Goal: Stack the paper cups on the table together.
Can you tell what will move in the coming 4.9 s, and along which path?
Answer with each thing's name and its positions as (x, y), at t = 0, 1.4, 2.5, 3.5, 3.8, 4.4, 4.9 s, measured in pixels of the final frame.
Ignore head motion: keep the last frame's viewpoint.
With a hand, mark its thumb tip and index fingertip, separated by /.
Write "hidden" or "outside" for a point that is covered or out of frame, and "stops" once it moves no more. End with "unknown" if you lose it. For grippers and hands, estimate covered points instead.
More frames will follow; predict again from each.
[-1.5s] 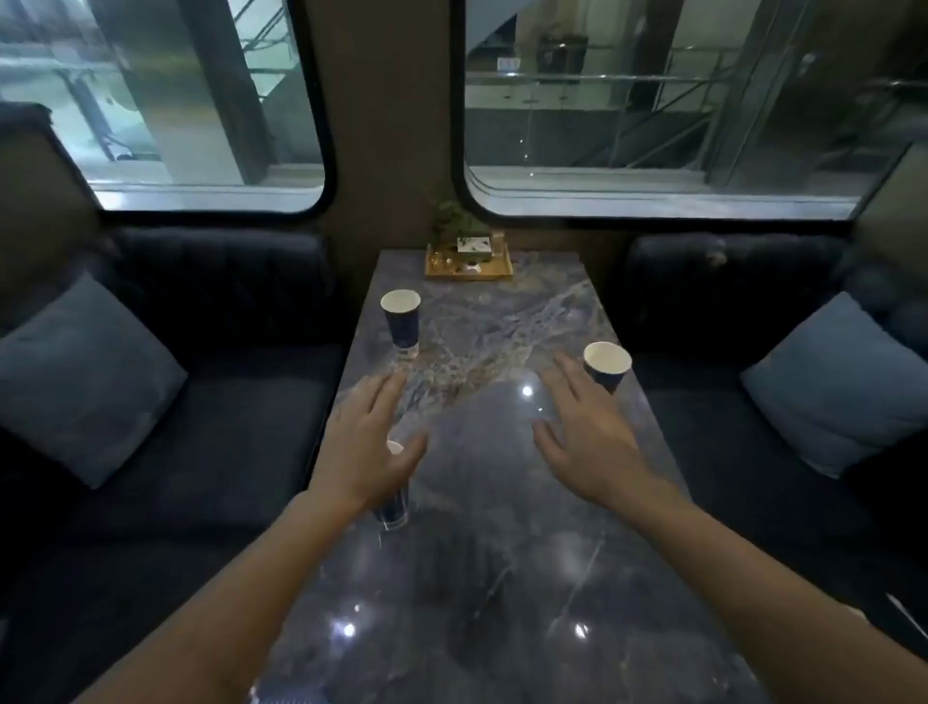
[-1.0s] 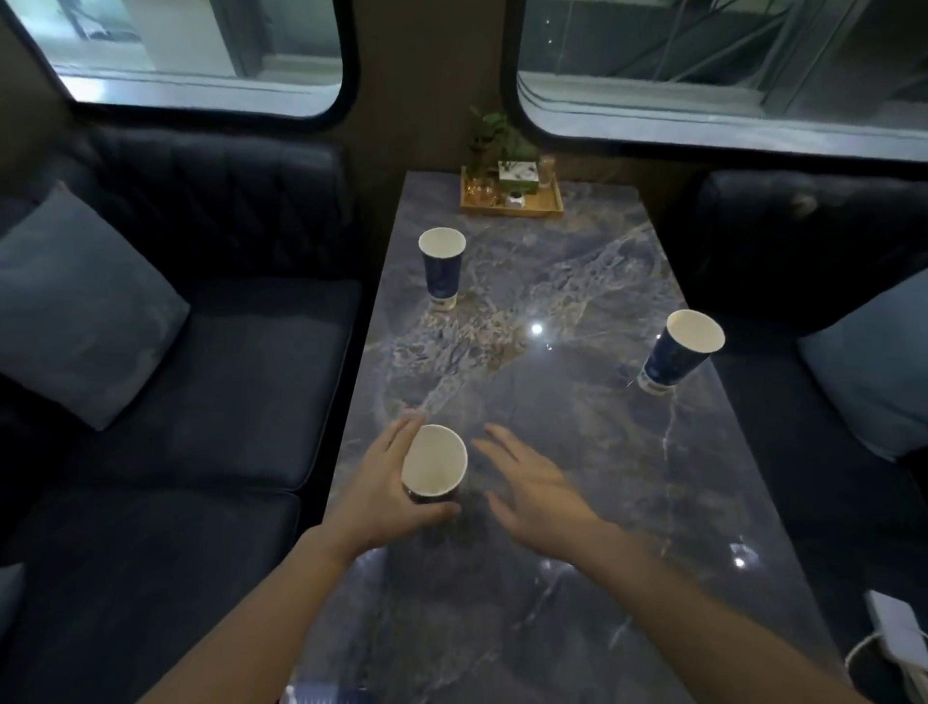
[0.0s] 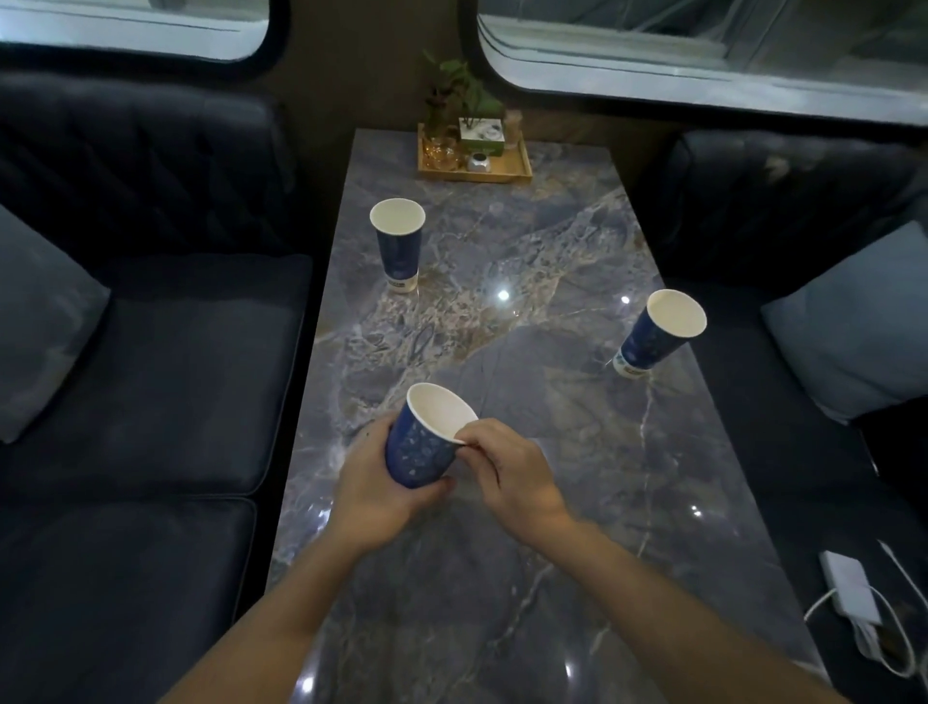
blue paper cup: (423, 446) (437, 428) (411, 448) (375, 408) (356, 384) (349, 396) (352, 459)
blue paper cup: (658, 332) (607, 340) (437, 378) (375, 379) (359, 356) (352, 366) (354, 428)
blue paper cup: (399, 244) (399, 244) (399, 244) (399, 244) (399, 244) (398, 259) (407, 322)
left hand: (455, 487)/(424, 421) (466, 452)/(434, 384) (430, 477)/(401, 424) (394, 427)/(363, 385) (369, 395)/(338, 359) (359, 404)/(327, 366) (354, 499)/(329, 452)
right hand: (464, 444)/(456, 442) (644, 320)/(629, 308) (468, 352)/(455, 337) (374, 347)/(367, 345) (394, 259)/(386, 252) (408, 245)/(398, 241) (442, 303)/(434, 298)

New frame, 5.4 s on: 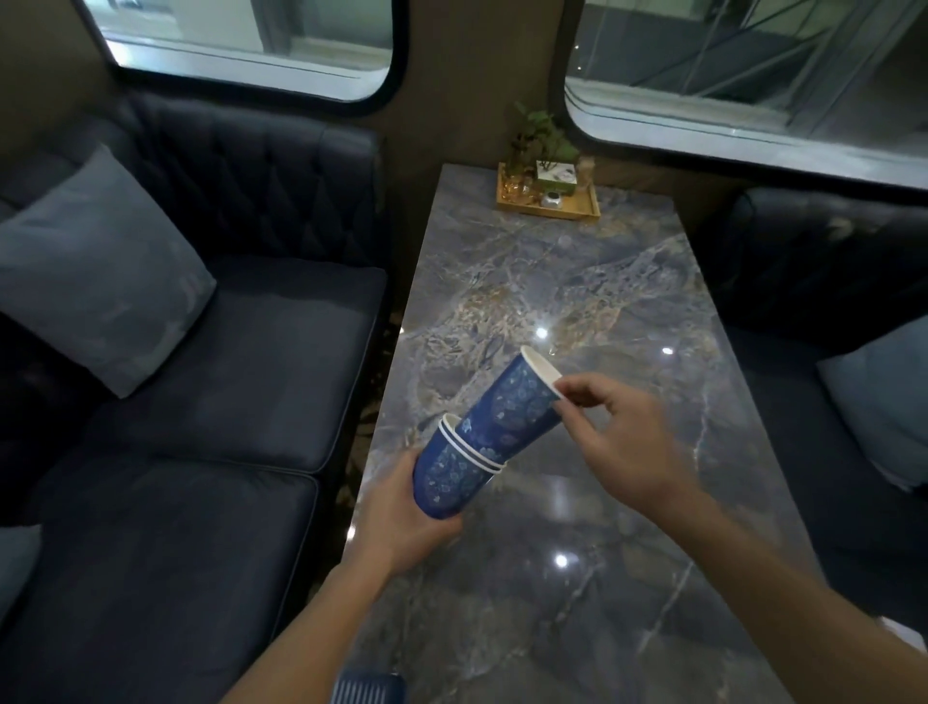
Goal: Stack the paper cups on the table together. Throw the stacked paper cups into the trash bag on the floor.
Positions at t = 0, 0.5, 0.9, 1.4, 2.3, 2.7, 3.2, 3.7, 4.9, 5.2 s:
blue paper cup: (450, 476) (487, 506) (523, 561) outside outside outside outside outside outside outside
blue paper cup: (467, 449) (506, 478) (544, 530) outside outside outside outside outside outside outside
blue paper cup: (510, 408) (517, 468) (561, 523) outside outside outside outside outside outside outside
left hand: (463, 520)/(444, 468) (504, 567)/(488, 499) (536, 635)/(523, 559) outside outside outside outside outside outside outside
right hand: (562, 405)/(553, 390) (543, 491)/(533, 485) (578, 557)/(566, 564) outside outside outside unknown

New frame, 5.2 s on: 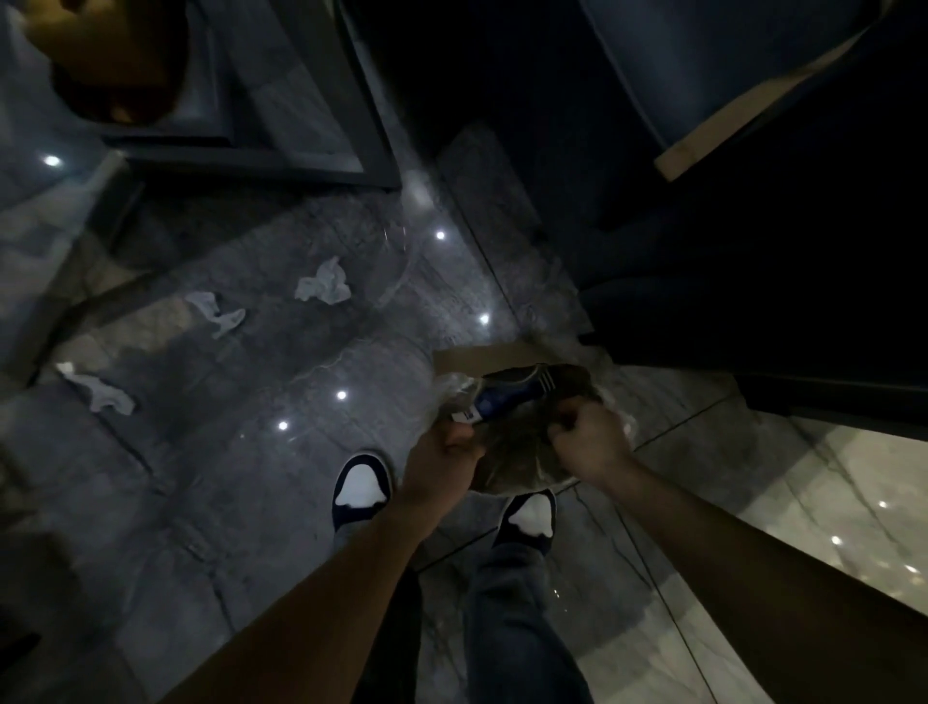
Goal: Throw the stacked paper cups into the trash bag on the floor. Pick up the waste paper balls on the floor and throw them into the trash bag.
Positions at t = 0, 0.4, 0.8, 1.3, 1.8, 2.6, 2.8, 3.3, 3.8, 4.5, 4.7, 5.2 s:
crumpled white paper: (218, 314) (218, 314) (218, 314) (218, 314) (218, 314) (206, 321) (209, 322) (199, 318) (185, 328) (192, 327) (194, 327) (195, 335)
crumpled white paper: (323, 283) (323, 283) (323, 283) (323, 283) (323, 283) (304, 295) (308, 292) (311, 293) (306, 290) (254, 290) (194, 292) (188, 316)
left hand: (484, 441)/(481, 439) (357, 452)/(376, 460) (157, 475)/(150, 486) (123, 357)/(118, 359) (182, 293)/(183, 295) (230, 348)/(230, 349) (224, 345)/(229, 340) (199, 306)/(205, 316) (185, 288)/(193, 310) (186, 286)/(205, 310) (172, 278)/(210, 306) (161, 275)/(236, 287)
right hand: (553, 426)/(556, 410) (519, 421)/(514, 436) (352, 395)/(349, 405) (267, 319)/(273, 330) (280, 263)/(286, 270) (319, 320)/(328, 314) (322, 320)/(325, 310) (324, 311)/(317, 288) (318, 312)/(314, 286) (278, 309)/(264, 276) (245, 319)/(210, 279) (242, 349)/(201, 320)

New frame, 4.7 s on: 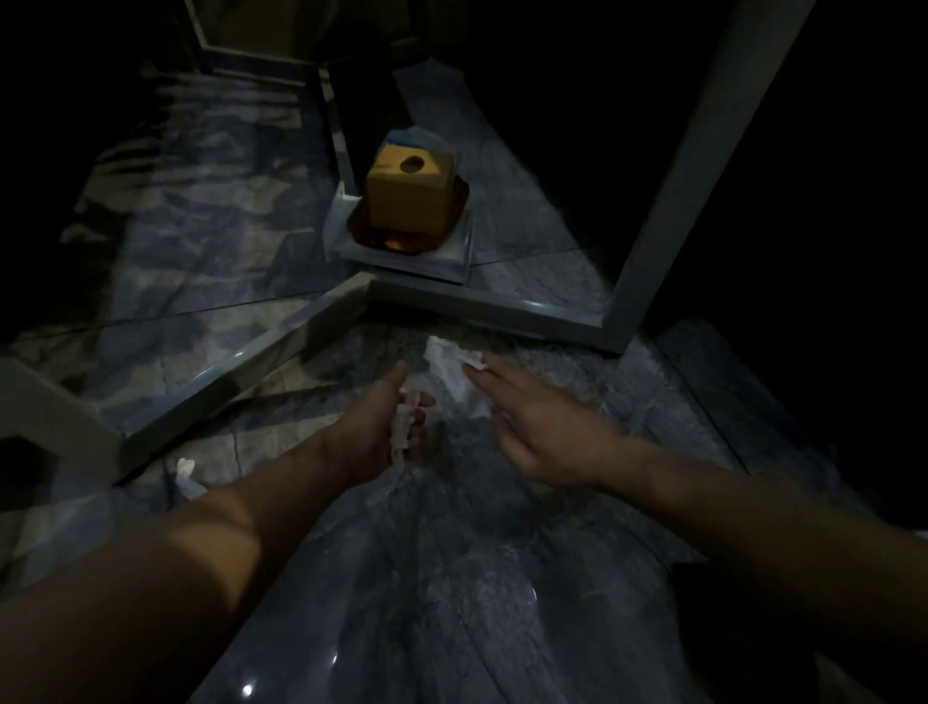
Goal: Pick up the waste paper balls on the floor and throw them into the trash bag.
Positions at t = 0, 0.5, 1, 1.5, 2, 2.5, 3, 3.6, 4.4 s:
crumpled white paper: (406, 425) (414, 430) (397, 420) hidden hidden hidden hidden (201, 498) (346, 437)
crumpled white paper: (452, 367) (424, 399) (401, 405) hidden hidden hidden hidden hidden (345, 415)
crumpled white paper: (188, 479) (188, 479) (188, 479) (188, 479) (188, 479) (166, 511) (172, 505) (328, 429) (349, 370)
left hand: (404, 363)/(433, 405) (419, 341)/(477, 387) (397, 364)/(405, 403) (236, 387)/(254, 411) (71, 459)/(54, 505) (67, 494)/(71, 532) (76, 497)/(94, 522) (186, 416)/(205, 444) (312, 353)/(386, 390)
right hand: (495, 419)/(469, 360) (467, 466)/(432, 411) (451, 469)/(401, 426) (397, 399)/(363, 385) (279, 490)/(245, 467) (216, 559)/(177, 533) (227, 552)/(218, 525) (363, 411)/(346, 416) (334, 375)/(339, 363)

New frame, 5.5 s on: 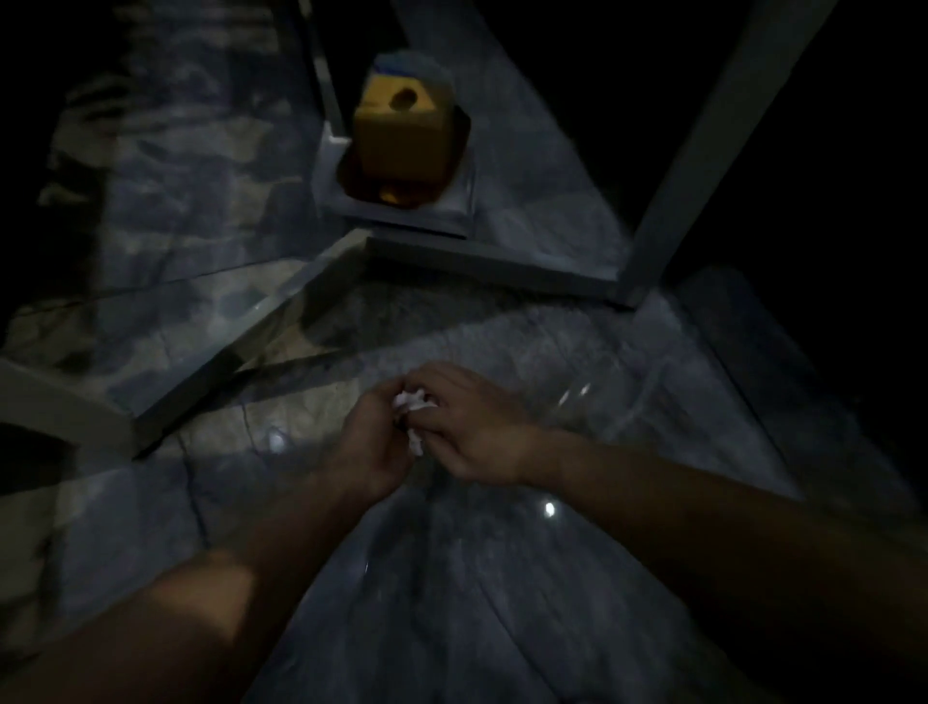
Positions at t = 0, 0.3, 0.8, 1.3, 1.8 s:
crumpled white paper: (413, 417) (434, 579) outside outside outside
crumpled white paper: (413, 406) (434, 567) outside outside outside
crumpled white paper: (416, 401) (441, 553) outside outside outside
left hand: (413, 380)/(438, 389) (431, 554)/(452, 559) outside outside unknown
right hand: (426, 434)/(406, 421) (457, 595)/(431, 574) unknown

